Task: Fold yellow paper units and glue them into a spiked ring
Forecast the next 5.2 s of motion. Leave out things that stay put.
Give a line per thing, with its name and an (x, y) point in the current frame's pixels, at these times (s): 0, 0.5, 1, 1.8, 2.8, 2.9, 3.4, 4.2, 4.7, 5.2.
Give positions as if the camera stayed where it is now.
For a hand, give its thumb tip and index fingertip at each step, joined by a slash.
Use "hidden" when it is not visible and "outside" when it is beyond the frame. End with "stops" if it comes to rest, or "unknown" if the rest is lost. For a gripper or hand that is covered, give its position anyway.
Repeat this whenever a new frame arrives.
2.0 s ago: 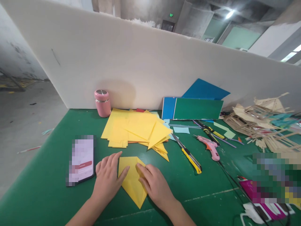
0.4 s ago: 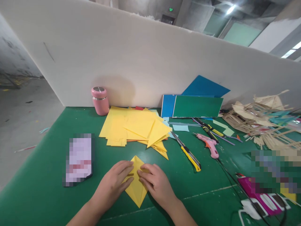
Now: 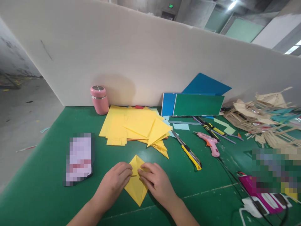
left hand: (131, 171)/(134, 179) (132, 174)/(139, 178) (133, 176)/(141, 178) (132, 175)/(140, 174) (133, 173)/(133, 178) (133, 173)/(133, 178) (132, 172)/(133, 177) (124, 171)/(124, 174) (121, 170)/(122, 173) (122, 168)/(120, 172)

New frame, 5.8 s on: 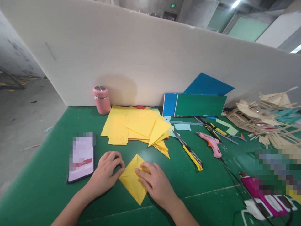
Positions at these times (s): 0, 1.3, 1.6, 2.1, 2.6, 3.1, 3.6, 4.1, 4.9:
folded yellow paper unit: (135, 178) (135, 180) (136, 180) (139, 177) (140, 178) (145, 176) stops
left hand: (121, 166)/(122, 169) (121, 173)/(137, 164) (125, 174)/(139, 161) (128, 172)/(138, 169) (131, 168)/(138, 170) (137, 171)/(145, 165) (137, 172)/(146, 161) stops
right hand: (141, 178)/(134, 170) (141, 178)/(134, 171) (141, 178)/(134, 171) (140, 174)/(144, 166) (139, 175)/(141, 161) (152, 158)/(148, 154) (153, 159)/(145, 159) (152, 161)/(144, 161) (153, 161)/(145, 162)

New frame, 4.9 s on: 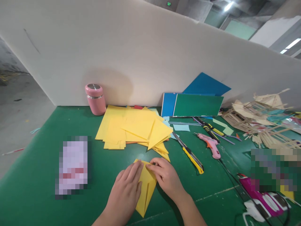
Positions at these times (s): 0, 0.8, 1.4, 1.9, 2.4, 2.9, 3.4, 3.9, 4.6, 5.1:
right hand: (153, 166)/(145, 168) (154, 167)/(145, 168) (154, 167)/(145, 168) (155, 168)/(145, 168) (157, 168)/(145, 167) (157, 171)/(143, 163) (149, 167)/(137, 159) (170, 172)/(152, 164) (152, 168)/(151, 170) (149, 171)/(142, 173)

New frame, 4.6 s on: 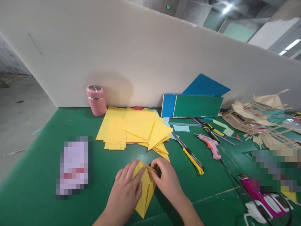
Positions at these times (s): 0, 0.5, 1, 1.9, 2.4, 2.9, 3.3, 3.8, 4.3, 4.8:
folded yellow paper unit: (146, 186) (145, 187) (141, 187) (141, 185) (140, 188) stops
left hand: (136, 179)/(145, 168) (137, 179)/(143, 170) (132, 174)/(136, 165) (127, 166)/(128, 166) (125, 168)/(130, 171) (127, 169)/(132, 173) stops
right hand: (152, 169)/(151, 170) (149, 172)/(142, 173) (144, 174)/(136, 161) (151, 174)/(137, 164) (150, 177)/(137, 166) (151, 176)/(138, 164) stops

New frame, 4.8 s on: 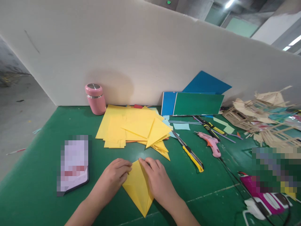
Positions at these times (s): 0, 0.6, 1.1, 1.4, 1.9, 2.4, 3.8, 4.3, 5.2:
folded yellow paper unit: (140, 186) (139, 185) (140, 186) (139, 186) (140, 186) (141, 187) (143, 188) (139, 176) (139, 178)
left hand: (126, 168)/(133, 173) (126, 168)/(133, 172) (126, 170)/(133, 173) (122, 168)/(124, 177) (127, 168)/(125, 171) (134, 180)/(136, 180) (135, 187)/(137, 181) (131, 169)/(130, 172) (120, 176)/(128, 184)
right hand: (151, 173)/(138, 160) (151, 173)/(138, 159) (148, 176)/(133, 164) (149, 177)/(133, 165) (150, 173)/(138, 159) (151, 174)/(139, 157) (147, 161)/(149, 162) (150, 171)/(151, 164) (157, 171)/(146, 175)

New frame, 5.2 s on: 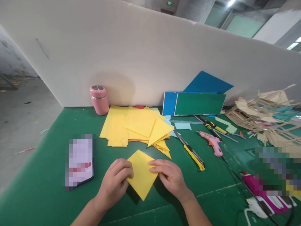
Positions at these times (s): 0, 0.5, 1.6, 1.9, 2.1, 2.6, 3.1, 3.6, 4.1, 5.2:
folded yellow paper unit: (142, 174) (141, 173) (142, 176) (141, 175) (141, 175) (140, 165) (139, 166) (138, 165) (138, 168) (139, 172)
left hand: (123, 172)/(131, 179) (136, 177)/(136, 175) (139, 202)/(138, 167) (137, 196)/(136, 172) (138, 200)/(137, 173) (126, 169)/(129, 170) (124, 169)/(126, 169) (126, 170)/(127, 171) (125, 171)/(130, 167) (133, 176)/(132, 169)
right hand: (158, 168)/(148, 171) (151, 170)/(144, 170) (148, 186)/(148, 173) (147, 190)/(144, 177) (150, 185)/(145, 177) (155, 167)/(150, 169) (151, 163)/(149, 164) (148, 165)/(145, 159) (144, 160)/(142, 158) (145, 169)/(141, 160)

